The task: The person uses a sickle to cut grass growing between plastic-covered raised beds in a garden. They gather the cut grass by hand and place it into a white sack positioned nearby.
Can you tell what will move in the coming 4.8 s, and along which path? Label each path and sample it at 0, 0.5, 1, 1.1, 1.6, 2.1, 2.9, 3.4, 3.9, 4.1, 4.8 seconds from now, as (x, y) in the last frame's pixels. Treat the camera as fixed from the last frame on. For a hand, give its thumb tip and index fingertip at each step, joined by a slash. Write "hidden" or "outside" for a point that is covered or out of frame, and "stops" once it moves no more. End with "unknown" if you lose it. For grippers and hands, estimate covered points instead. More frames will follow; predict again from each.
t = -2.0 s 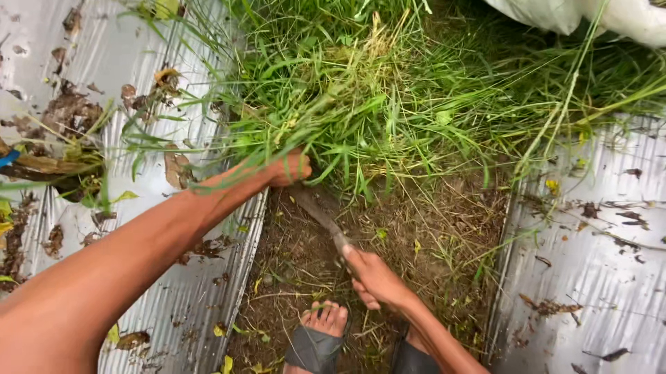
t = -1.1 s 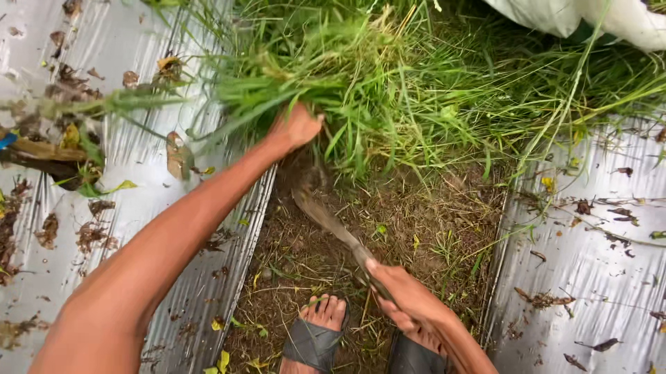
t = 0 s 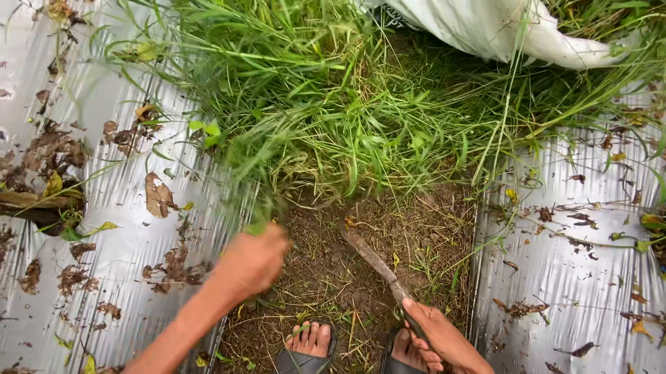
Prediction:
sickle: (387, 275) (381, 277) (313, 217) (312, 225) (324, 236) (332, 251) (463, 279) (464, 287) (465, 293) (454, 287) (477, 229)
left hand: (276, 243)/(283, 256) (280, 168)/(281, 172) (279, 181)/(293, 175) (288, 176)/(292, 170) (302, 167)/(290, 176) (293, 162)/(290, 163) (362, 252)/(400, 238) (497, 178)/(544, 178) (444, 148)/(464, 121) (447, 132)/(454, 129) (431, 125)/(442, 124)
right hand: (400, 301)/(408, 328) (391, 305)/(392, 326) (325, 243)/(338, 274) (324, 243)/(320, 255) (339, 256)/(340, 282) (349, 276)/(352, 303) (467, 307)/(478, 306) unknown

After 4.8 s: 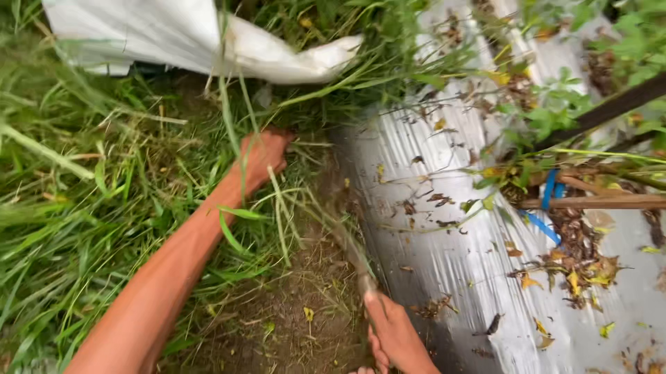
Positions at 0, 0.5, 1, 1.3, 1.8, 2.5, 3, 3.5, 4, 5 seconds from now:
sickle: (356, 260) (342, 244) (359, 295) (357, 293) (371, 293) (331, 291) (293, 260) (336, 285) (264, 229) (308, 284)
left hand: (274, 155)/(285, 146) (250, 204)/(262, 184) (112, 259)/(112, 245) (107, 273)/(87, 228) (301, 190)/(286, 102) (215, 224)/(209, 202) (213, 217)/(209, 220) (160, 241)/(195, 220) (173, 231)/(185, 241) (179, 249)/(184, 234)
right hand: (362, 295)/(369, 322) (353, 276)/(358, 308) (372, 324)/(363, 331) (367, 325)/(374, 347) (382, 328)/(374, 336) (347, 327)/(344, 316) (307, 280)/(324, 315) (358, 312)/(370, 340) (264, 237)/(287, 264) (331, 309)/(334, 328)

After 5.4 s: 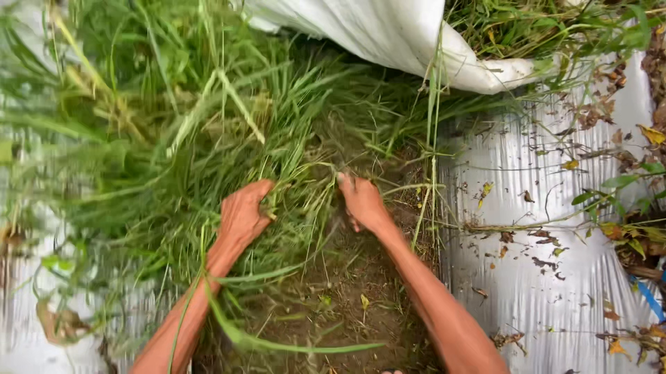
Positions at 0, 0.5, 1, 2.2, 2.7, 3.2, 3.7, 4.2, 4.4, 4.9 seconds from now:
sickle: (339, 169) (383, 256) (392, 292) (380, 290) (380, 290) (380, 290) (380, 290) (377, 275) (394, 285) (397, 329)
bundle of cut grass: (166, 130) (166, 130) (186, 225) (221, 278) (200, 270) (227, 303) (207, 308) (228, 331) (228, 331) (230, 297)
left hand: (265, 211)/(270, 193) (304, 286)/(284, 206) (262, 286)/(265, 253) (255, 252)/(231, 243) (245, 316)/(221, 255) (263, 319)/(255, 305) (211, 315)/(225, 291) (309, 344)/(316, 281) (345, 302)/(290, 243) (286, 269)/(273, 266)
right hand: (342, 180)/(342, 200) (389, 288)/(384, 278) (398, 326)/(399, 343) (313, 288)/(277, 250) (264, 261)/(262, 239) (318, 275)/(287, 255) (301, 303)/(285, 279) (391, 296)/(403, 284) (395, 309)/(409, 305) (413, 367)/(409, 366)

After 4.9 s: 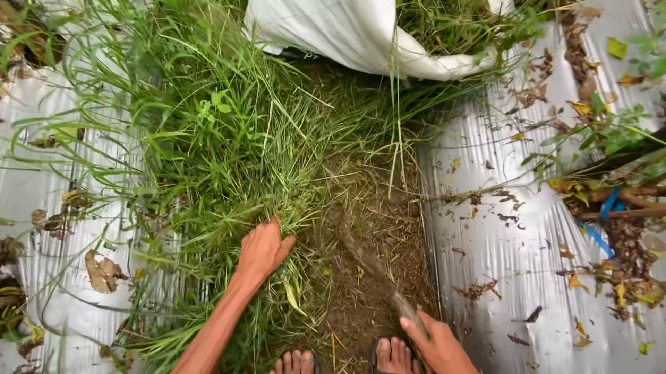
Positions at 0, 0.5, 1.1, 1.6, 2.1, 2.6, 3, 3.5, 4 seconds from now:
sickle: (387, 286) (336, 204) (291, 224) (304, 226) (322, 229) (349, 234) hidden hidden hidden
white sack: (352, 33) (352, 33) (352, 33) (352, 33) (352, 33) (352, 33) (352, 33) outside outside
bundle of cut grass: (245, 255) (246, 268) (235, 302) (239, 253) (314, 210) (548, 119) outside outside (426, 34)
left hand: (291, 238)/(280, 237) (251, 260)/(228, 259) (219, 303)/(200, 331) (154, 240)/(160, 242) (305, 253)/(319, 252) (302, 164)/(314, 175) outside outside outside
right hand: (402, 317)/(400, 322) (341, 220)/(350, 235) (296, 240)/(303, 254) (352, 259)/(355, 232) (339, 272)/(333, 242) (538, 162)/(542, 188) outside/(545, 14) outside outside

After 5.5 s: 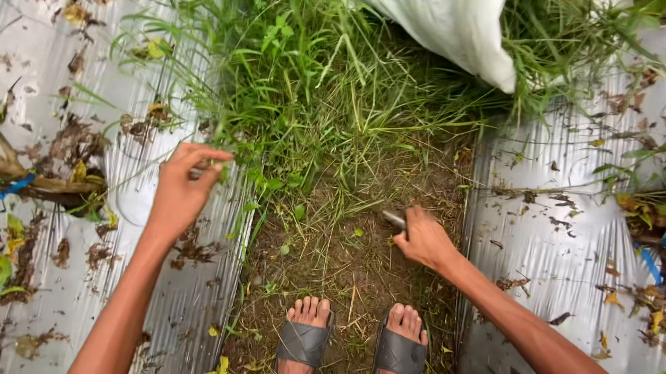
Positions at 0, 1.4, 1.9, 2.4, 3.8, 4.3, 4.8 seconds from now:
sickle: (393, 218) (448, 240) (377, 144) (468, 197) (348, 209) (405, 257) (381, 156)
handful of green grass: (286, 93) (286, 93) (286, 93) (333, 108) (313, 106) (318, 102) (324, 69)
left hand: (220, 166)/(231, 156) (339, 163)/(329, 126) (290, 238)/(280, 231) (367, 210)/(377, 176) (314, 168)/(302, 176) (349, 187)/(350, 190) (329, 124)/(338, 126)
right hand: (402, 237)/(407, 227) (465, 273)/(464, 281) (373, 168)/(379, 170) (471, 228)/(469, 236) (350, 241)/(344, 245) (410, 297)/(398, 303) (381, 195)/(376, 212)

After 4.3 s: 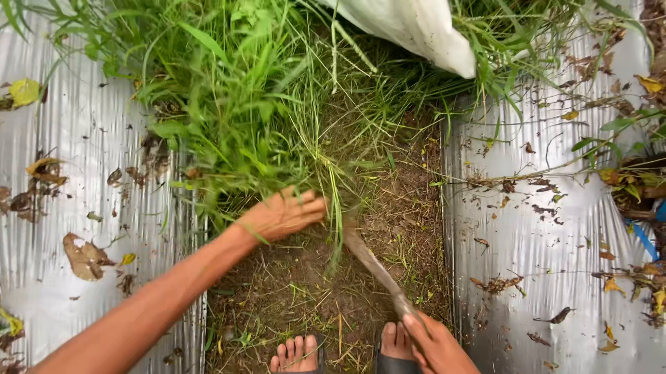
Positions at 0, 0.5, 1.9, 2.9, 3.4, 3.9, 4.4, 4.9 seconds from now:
sickle: (388, 283) (336, 181) (417, 215) (354, 208) (312, 169) (373, 251) (305, 192) (376, 252)
handful of green grass: (239, 130) (247, 79) (242, 85) (224, 83) (213, 83) (210, 101) (190, 126) (187, 124)
left hand: (312, 206)/(313, 210) (276, 134)/(287, 134) (309, 147)/(313, 107) (260, 143)/(253, 142) (240, 127)/(238, 112) (239, 145)/(237, 161) (211, 177)/(219, 165) (220, 179)/(215, 175)
right hand: (403, 314)/(391, 320) (349, 209)/(348, 226) (430, 243)/(433, 263) (364, 229)/(365, 250) (323, 185)/(325, 206) (383, 281)/(391, 299) (309, 205)/(313, 208) (390, 281)/(388, 295)

